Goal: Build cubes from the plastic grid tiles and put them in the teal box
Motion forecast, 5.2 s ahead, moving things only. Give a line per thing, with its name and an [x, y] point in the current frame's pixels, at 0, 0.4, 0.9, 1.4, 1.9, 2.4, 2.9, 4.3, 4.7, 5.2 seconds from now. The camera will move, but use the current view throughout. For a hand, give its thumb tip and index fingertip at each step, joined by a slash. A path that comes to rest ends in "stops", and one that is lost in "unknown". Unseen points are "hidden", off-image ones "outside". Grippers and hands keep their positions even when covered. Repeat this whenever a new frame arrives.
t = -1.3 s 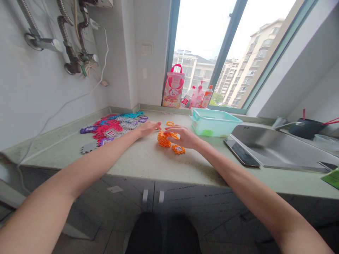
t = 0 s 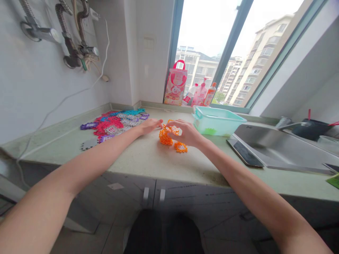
orange frame tile: hidden [188, 142] [187, 140] [169, 128] hidden hidden hidden hidden hidden hidden
orange frame tile: hidden [200, 142] [200, 142] [200, 142] [200, 142] [188, 128] [170, 130] hidden hidden hidden
right hand: [169, 133]/[165, 129] [181, 128]/[175, 125] [190, 144]/[187, 139] [171, 132]/[169, 128] [187, 134]/[187, 132] [189, 133]/[187, 128] [172, 131]/[170, 130] [172, 128]/[171, 126] [178, 141]/[180, 138] [182, 125]/[181, 120]

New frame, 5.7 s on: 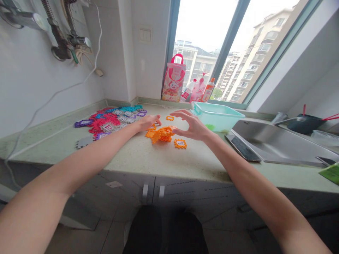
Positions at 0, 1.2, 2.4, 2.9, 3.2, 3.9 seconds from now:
stack of orange grid tiles: [165, 135] [165, 134] hidden [221, 114] [220, 115] [223, 127]
right hand: [172, 131]/[168, 116] [164, 142]/[159, 132] unknown

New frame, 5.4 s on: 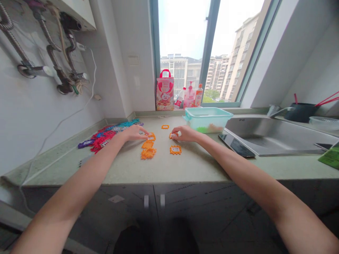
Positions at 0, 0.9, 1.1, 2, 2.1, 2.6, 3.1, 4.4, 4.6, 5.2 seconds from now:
orange tile with white grid: [175, 150] [175, 150] [175, 150] [175, 150] [175, 150] [175, 150] [175, 150] [169, 129] [167, 127] [167, 133]
orange frame tile: [151, 136] [163, 138] [165, 129] [170, 129] [171, 128] [167, 134] [167, 134] hidden hidden hidden
orange grid tile: [148, 145] [148, 145] [148, 145] [148, 145] [148, 145] [148, 145] [148, 145] [156, 140] [156, 141] [165, 127]
left hand: [149, 138]/[149, 136] [151, 131]/[150, 134] [152, 132]/[149, 134] [152, 132]/[149, 136] [152, 131]/[149, 136] [157, 134]/[155, 123] [156, 132]/[152, 123] [154, 144]/[156, 137] [154, 143]/[155, 138] [164, 130]/[162, 126]
right hand: [173, 138]/[171, 136] [164, 140]/[162, 138] [166, 134]/[165, 131] [167, 133]/[166, 131] [168, 130]/[167, 128] [168, 138]/[168, 123] [166, 139]/[165, 127] [168, 135]/[168, 125] [167, 131]/[168, 125] [174, 122]/[172, 119]

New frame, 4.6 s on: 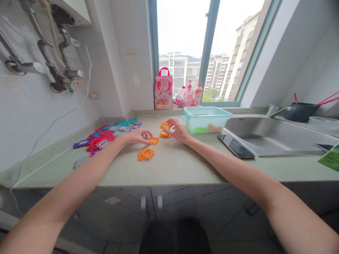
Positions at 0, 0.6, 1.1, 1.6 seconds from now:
orange grid tile: [154, 140] [163, 126] [165, 131] [165, 131]
orange frame tile: [146, 154] [146, 154] [144, 156] [151, 145]
left hand: [152, 143]/[153, 138] [162, 130]/[160, 126] [158, 122]/[159, 122] [159, 128]/[163, 124]
right hand: [165, 131]/[166, 125] [172, 121]/[171, 118] [148, 162]/[142, 157] [155, 150]/[151, 146]

